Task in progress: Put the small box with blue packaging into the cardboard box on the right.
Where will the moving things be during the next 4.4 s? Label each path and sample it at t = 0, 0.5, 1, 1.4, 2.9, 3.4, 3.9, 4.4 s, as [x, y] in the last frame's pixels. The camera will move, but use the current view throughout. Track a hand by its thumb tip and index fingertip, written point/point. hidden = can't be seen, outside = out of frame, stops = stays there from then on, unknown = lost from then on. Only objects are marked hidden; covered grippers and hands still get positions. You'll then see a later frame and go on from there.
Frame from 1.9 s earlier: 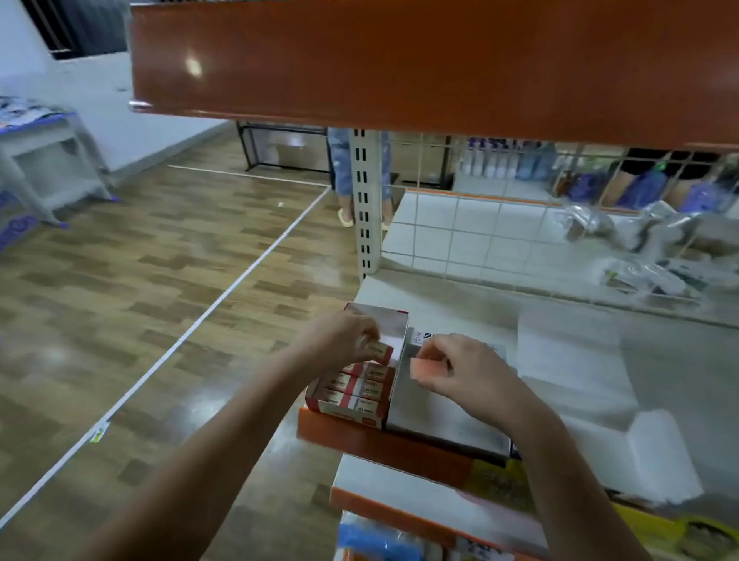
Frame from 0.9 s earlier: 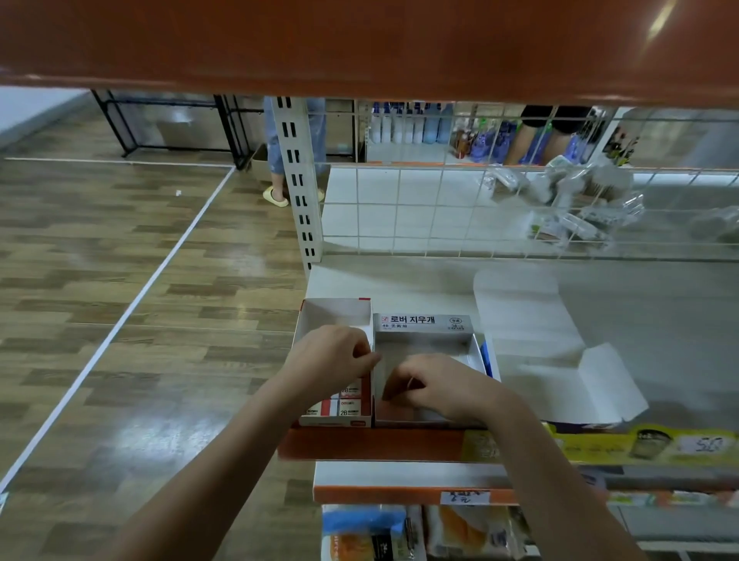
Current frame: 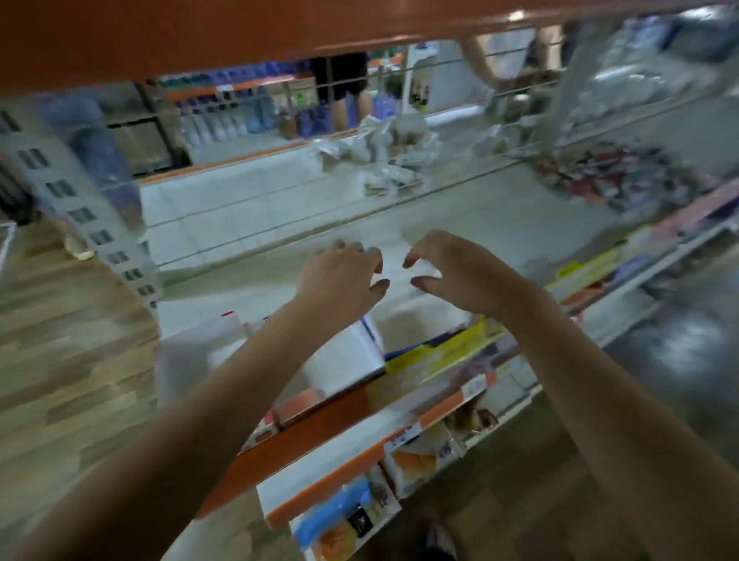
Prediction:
pink eraser: hidden hidden hidden [699, 172] [614, 238] [455, 270] [314, 309] [285, 370]
blue and white boxed eraser: hidden hidden hidden hidden [617, 257] [446, 315] [280, 341] [209, 367]
left hand: [388, 273]/[378, 261] [641, 250]/[623, 230] [703, 185]/[688, 175] [643, 172]/[638, 161] [587, 271]/[583, 257] [426, 322]/[427, 307] [272, 357]/[272, 328] [212, 372]/[205, 356]
right hand: [410, 278]/[403, 261] [662, 248]/[657, 226] [721, 201]/[718, 188] [702, 170]/[700, 172] [588, 253]/[590, 236] [434, 263]/[428, 277] [301, 309]/[289, 315] [273, 368]/[267, 369]

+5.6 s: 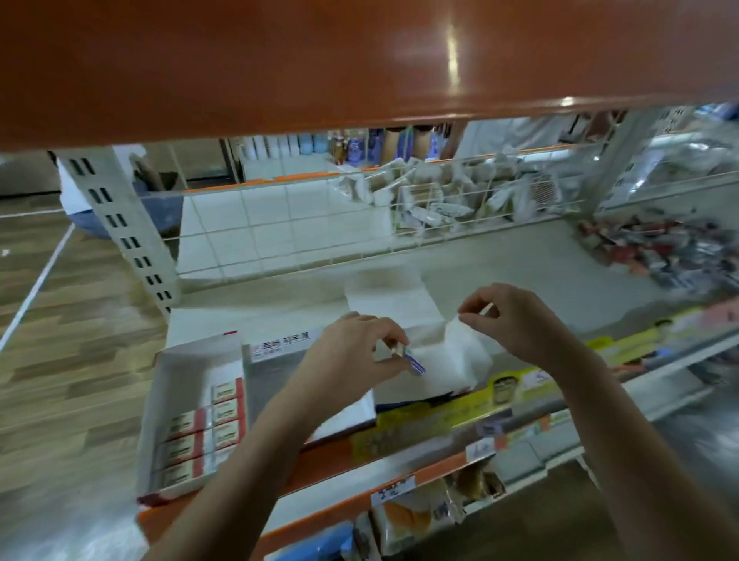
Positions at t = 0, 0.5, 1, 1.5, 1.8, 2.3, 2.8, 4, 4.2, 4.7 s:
blue and white boxed eraser: [410, 362] [449, 379] [457, 387] stops
teal eraser: hidden hidden hidden hidden hidden hidden outside outside outside [600, 432]
blue and white boxed eraser: hidden hidden hidden hidden hidden hidden hidden outside outside [596, 483]
left hand: [415, 355]/[411, 337] [452, 371]/[443, 361] [453, 375]/[449, 379] [493, 324]/[480, 325] [646, 305]/[633, 295] outside [715, 238]/[704, 229] [738, 281]/[704, 276] outside/[702, 325] [572, 492]/[559, 472]
right hand: [461, 315]/[459, 316] [459, 334]/[485, 341] [461, 338]/[470, 345] [499, 314]/[497, 317] [633, 308]/[628, 300] outside outside outside/[728, 249] [735, 314]/[701, 292] [578, 438]/[549, 410]

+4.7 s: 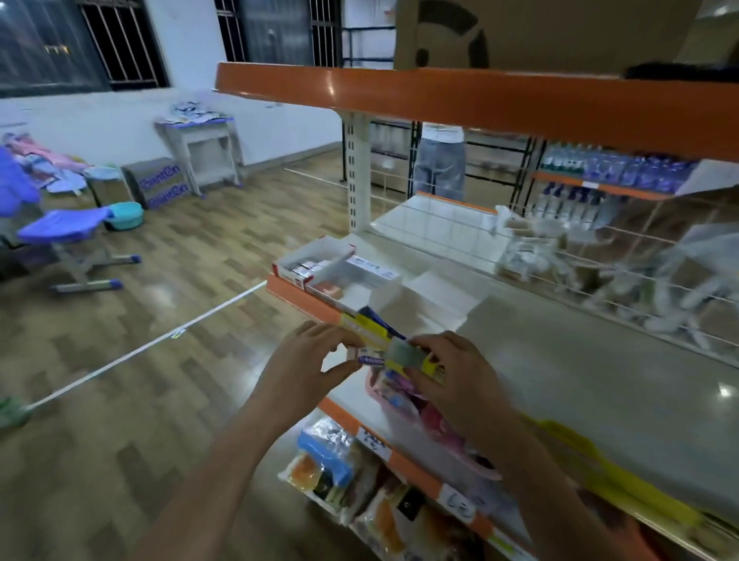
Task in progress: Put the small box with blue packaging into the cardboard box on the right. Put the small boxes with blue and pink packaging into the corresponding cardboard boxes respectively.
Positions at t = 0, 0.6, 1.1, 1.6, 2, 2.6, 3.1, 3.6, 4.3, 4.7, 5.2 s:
teal eraser: [404, 354] [342, 267] [344, 279] stops
blue and white boxed eraser: [368, 357] [308, 252] [324, 241] [336, 245] [378, 267] [408, 331] [410, 336] [403, 334] stops
left hand: [360, 359]/[364, 345] [302, 259]/[306, 248] [319, 246]/[326, 238] [335, 247]/[344, 242] [380, 268]/[392, 265] [414, 328]/[421, 325] [416, 329]/[415, 332] [443, 318]/[444, 323] outside outside outside
right hand: [404, 366]/[404, 338] [341, 267]/[346, 262] [339, 277]/[346, 270] [341, 277]/[349, 273] [419, 276]/[433, 272] [463, 326]/[476, 326] [462, 327]/[471, 327] [476, 321]/[485, 328] outside outside outside

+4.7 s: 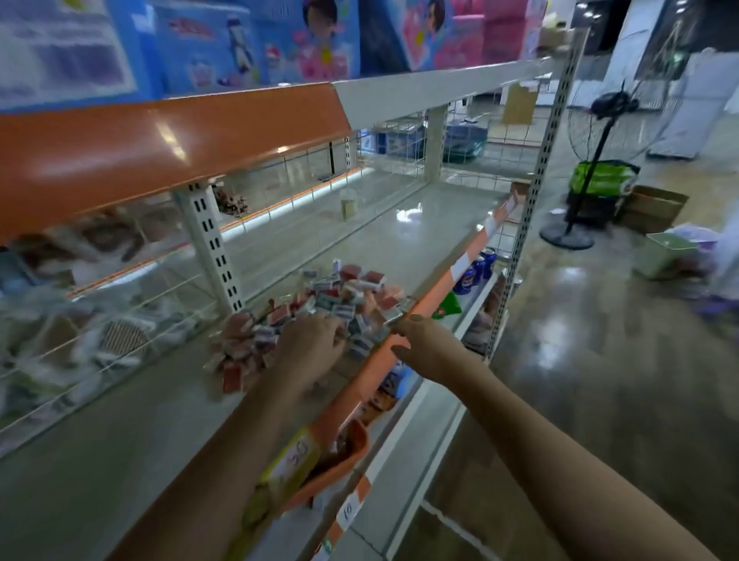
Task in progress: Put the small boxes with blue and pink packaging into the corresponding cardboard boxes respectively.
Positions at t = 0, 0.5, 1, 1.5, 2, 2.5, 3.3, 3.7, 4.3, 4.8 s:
blue and white boxed eraser: hidden hidden hidden [291, 355] outside hidden hidden hidden hidden outside
blue and white boxed eraser: hidden hidden hidden [324, 322] outside hidden hidden hidden hidden hidden
left hand: [346, 335]/[343, 325] [333, 322]/[332, 307] [338, 320]/[334, 313] [286, 357]/[263, 345] outside unknown
right hand: [393, 344]/[394, 332] [363, 317]/[365, 286] [366, 307]/[360, 291] [312, 337]/[316, 329] outside unknown

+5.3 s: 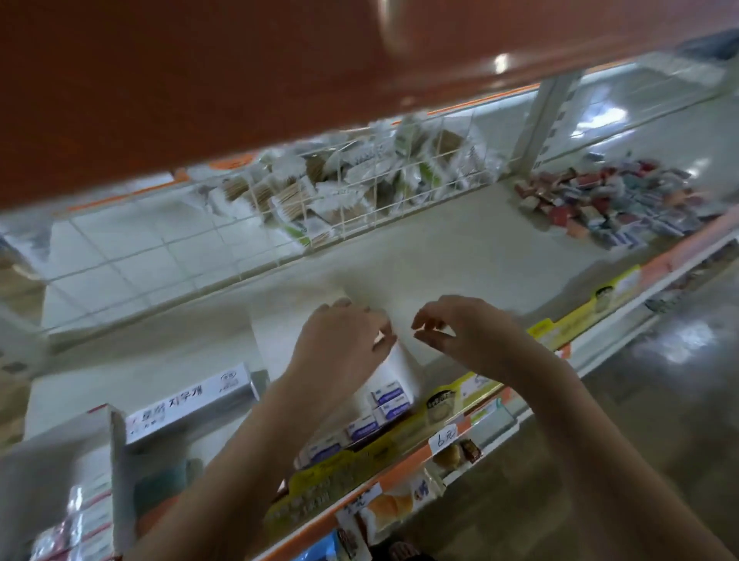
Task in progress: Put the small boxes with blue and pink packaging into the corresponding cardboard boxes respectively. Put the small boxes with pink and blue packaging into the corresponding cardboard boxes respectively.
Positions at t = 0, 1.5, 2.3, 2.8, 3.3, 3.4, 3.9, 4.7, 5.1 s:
pink eraser: hidden hidden [693, 184] [642, 216] [527, 368] [493, 393] [226, 418] [161, 448] [158, 457]
blue and white boxed eraser: hidden hidden [681, 190] [669, 218] [585, 422] [522, 461] [189, 515] [86, 460] [80, 473]
left hand: [400, 325]/[394, 323] [647, 195]/[642, 183] [670, 193]/[654, 184] [657, 227]/[633, 222] [584, 426]/[525, 416] [515, 474]/[474, 460] [188, 516]/[168, 510] [92, 459]/[85, 438] [91, 471]/[86, 448]
right hand: [413, 330]/[410, 324] [677, 191]/[677, 181] [707, 180]/[703, 176] [666, 228]/[650, 208] [552, 386]/[550, 362] [516, 412]/[517, 392] [238, 430]/[210, 410] [144, 441]/[138, 429] [164, 455]/[140, 435]

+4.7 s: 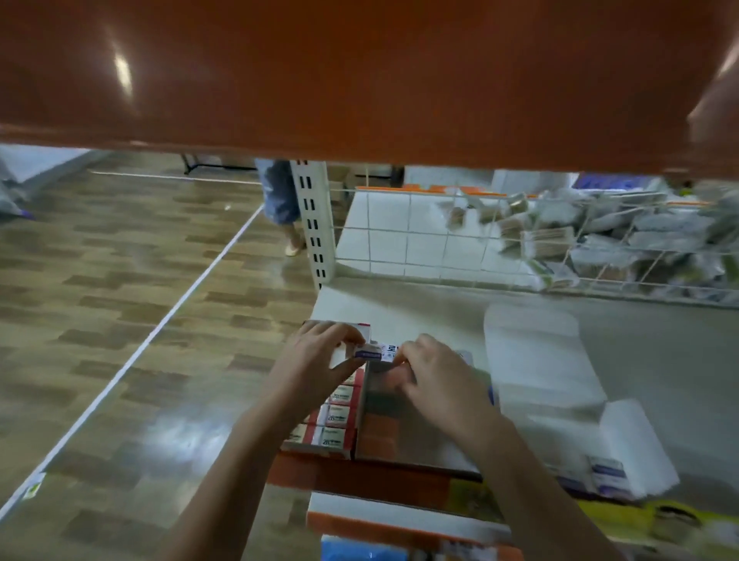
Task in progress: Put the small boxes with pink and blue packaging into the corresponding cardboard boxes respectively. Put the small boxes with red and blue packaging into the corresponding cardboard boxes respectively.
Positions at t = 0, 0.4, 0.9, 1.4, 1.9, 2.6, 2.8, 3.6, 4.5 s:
blue and white boxed eraser: [367, 352] [361, 357] [370, 356] [551, 404] [572, 457] [581, 468] hidden hidden hidden
left hand: [364, 354]/[364, 337] [360, 361]/[361, 344] [370, 357]/[372, 342] [550, 398]/[552, 378] [566, 438]/[562, 421] [686, 425]/[667, 414] outside outside outside
right hand: [396, 362]/[392, 353] [396, 381]/[388, 357] [399, 376]/[389, 360] [601, 377]/[597, 359] [650, 409]/[644, 420] [723, 430]/[706, 426] outside outside outside

